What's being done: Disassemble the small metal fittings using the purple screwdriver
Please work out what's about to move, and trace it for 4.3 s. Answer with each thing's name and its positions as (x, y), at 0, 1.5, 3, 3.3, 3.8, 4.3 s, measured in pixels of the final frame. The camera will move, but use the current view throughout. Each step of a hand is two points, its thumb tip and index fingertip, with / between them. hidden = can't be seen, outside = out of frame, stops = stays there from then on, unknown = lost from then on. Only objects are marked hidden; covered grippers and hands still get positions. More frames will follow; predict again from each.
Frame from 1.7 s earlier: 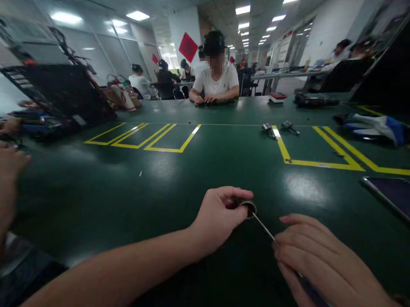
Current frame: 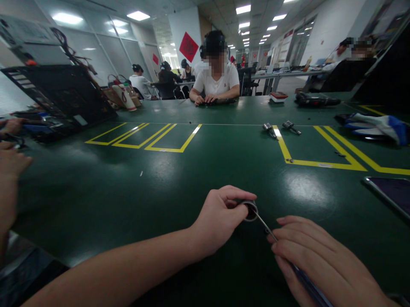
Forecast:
purple screwdriver: (292, 263) (309, 259) (320, 241) (310, 252) (304, 262) (287, 238)
cylindrical metal fitting: (249, 210) (247, 207) (252, 206) (251, 210) (250, 212) (207, 156)
left hand: (250, 209)/(259, 200) (250, 204)/(255, 197) (255, 210)/(254, 196) (253, 211)/(253, 201) (251, 209)/(253, 203) (212, 159)/(213, 153)
right hand: (294, 252)/(270, 254) (310, 254)/(299, 270) (295, 236)/(285, 235) (287, 243)/(277, 244) (293, 252)/(275, 250) (275, 241)/(266, 236)

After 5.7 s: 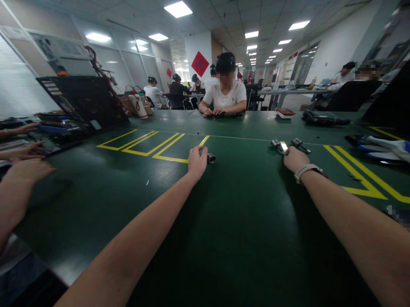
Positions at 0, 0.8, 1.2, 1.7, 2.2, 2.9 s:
purple screwdriver: (298, 155) (292, 164) (289, 169) (287, 195) (289, 245) (373, 247)
cylindrical metal fitting: (275, 145) (276, 148) (272, 161) (265, 191) (263, 266) (269, 228)
left hand: (204, 148)/(203, 147) (202, 149)/(204, 149) (216, 157)/(216, 154) (224, 162)/(222, 156) (250, 253)/(271, 242) (246, 193)/(250, 192)
right hand: (279, 155)/(283, 152) (280, 156)/(283, 154) (279, 171)/(280, 168) (277, 199)/(275, 201) (278, 253)/(272, 251) (341, 222)/(331, 238)

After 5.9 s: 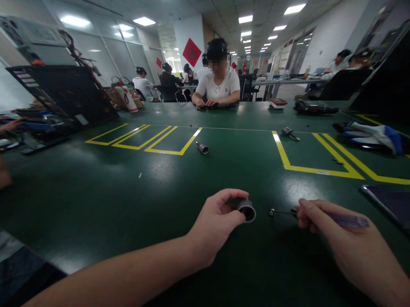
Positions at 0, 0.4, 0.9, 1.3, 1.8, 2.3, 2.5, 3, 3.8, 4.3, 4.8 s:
purple screwdriver: (324, 217) (339, 237) (304, 272) (288, 267) (289, 270) (351, 213) (330, 209) (320, 216) (316, 263) (307, 268) (303, 268)
cylindrical metal fitting: (246, 210) (248, 207) (250, 210) (248, 215) (249, 218) (246, 206) (248, 206) (249, 207) (253, 209) (250, 215) (249, 217)
small metal ring: (272, 211) (271, 198) hidden hidden hidden hidden hidden hidden hidden hidden hidden
left hand: (249, 218)/(250, 197) (251, 217)/(250, 193) (256, 219)/(254, 197) (253, 216)/(254, 203) (254, 219)/(254, 209) (248, 217)/(249, 192) (251, 217)/(248, 194) (252, 216)/(248, 196) (256, 217)/(253, 198) (253, 218)/(256, 207) (248, 218)/(252, 209)
right hand: (292, 203)/(296, 223) (307, 225)/(297, 223) (291, 254)/(280, 264) (284, 261)/(274, 276) (282, 262)/(271, 271) (324, 196)/(325, 218) (310, 188)/(317, 214) (293, 202)/(301, 228) (288, 249)/(283, 255) (284, 252)/(280, 264) (284, 267)/(276, 267)

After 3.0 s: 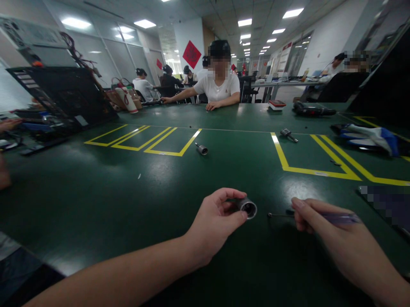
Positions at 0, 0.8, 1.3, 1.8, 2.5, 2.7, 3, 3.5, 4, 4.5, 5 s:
purple screwdriver: (317, 217) (313, 263) (304, 268) (300, 268) (299, 232) (297, 230) (294, 229) (292, 228) (291, 226) (291, 227) (270, 188)
cylindrical metal fitting: (202, 149) (202, 149) (202, 149) (202, 149) (202, 149) (202, 149) (202, 148) (205, 145) (205, 144) (201, 142) (214, 174)
cylindrical metal fitting: (247, 208) (252, 211) (249, 216) (247, 219) (182, 155) (190, 150) hidden hidden hidden hidden (197, 148)
left hand: (250, 217)/(247, 197) (254, 218)/(252, 199) (252, 219)/(255, 208) (247, 219)/(251, 210) (188, 158)/(185, 148) (194, 153)/(191, 145) (209, 152)/(201, 141) (209, 150)/(209, 143) (210, 150)/(208, 142) (208, 147)/(206, 140) (229, 186)/(216, 172)
right hand: (291, 203)/(299, 229) (286, 250)/(281, 256) (282, 253)/(277, 264) (281, 267)/(274, 268) (276, 220)/(273, 236) (275, 219)/(274, 238) (273, 217)/(271, 236) (271, 216)/(270, 235) (269, 216)/(269, 235) (269, 215)/(269, 236) (279, 174)/(265, 188)

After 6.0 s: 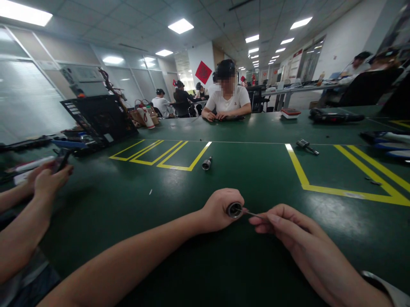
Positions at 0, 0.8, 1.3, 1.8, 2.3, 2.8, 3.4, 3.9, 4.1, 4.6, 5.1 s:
purple screwdriver: (277, 223) (271, 218) (270, 219) (272, 225) (274, 226) (270, 219) (272, 220) (274, 217) (271, 225) stops
cylindrical metal fitting: (234, 210) (234, 205) (235, 208) (238, 212) (238, 211) (236, 205) (232, 200) (229, 197) (231, 200) (232, 204) (235, 208)
left hand: (248, 212)/(239, 214) (245, 208)/(238, 209) (247, 211)/(240, 212) (243, 211)/(240, 214) (242, 211)/(240, 212) (241, 205)/(237, 206) (228, 198)/(231, 200) (243, 204)/(234, 203) (243, 205)/(236, 205) (245, 211)/(238, 209) (240, 208)/(239, 210)
right hand: (268, 212)/(262, 221) (268, 211)/(261, 220) (268, 210)/(262, 219) (268, 217)/(262, 229) (264, 219)/(260, 228) (271, 209)/(264, 217) (262, 213)/(258, 220) (283, 210)/(275, 217) (262, 219)/(256, 223) (260, 218)/(253, 219) (259, 216)/(253, 221)

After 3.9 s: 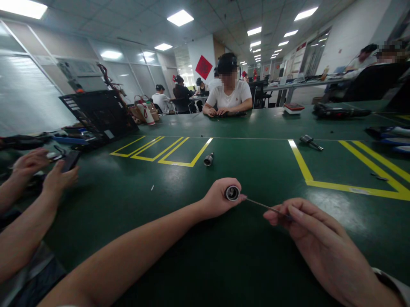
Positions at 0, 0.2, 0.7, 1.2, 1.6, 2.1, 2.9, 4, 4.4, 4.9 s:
purple screwdriver: (279, 211) (276, 219) (275, 217) (275, 217) (274, 213) (278, 212) (281, 213) (276, 224) (273, 224) (274, 233)
cylindrical metal fitting: (232, 193) (234, 196) (235, 199) (238, 203) (234, 194) (232, 192) (235, 195) (237, 199) (235, 198) (240, 205)
left hand: (246, 199)/(237, 198) (246, 200)/(239, 200) (248, 206)/(241, 204) (242, 204)/(242, 205) (248, 201)/(238, 199) (234, 195)/(235, 195) (245, 198)/(237, 197) (242, 202)/(240, 201) (245, 205)/(240, 204) (240, 206)/(241, 205)
right hand: (288, 205)/(280, 212) (266, 214)/(260, 218) (264, 213)/(257, 214) (263, 211)/(257, 216) (267, 207)/(260, 214) (275, 204)/(268, 210) (271, 204)/(268, 213) (262, 221)/(254, 224) (263, 224)/(255, 224) (264, 233)/(256, 231)

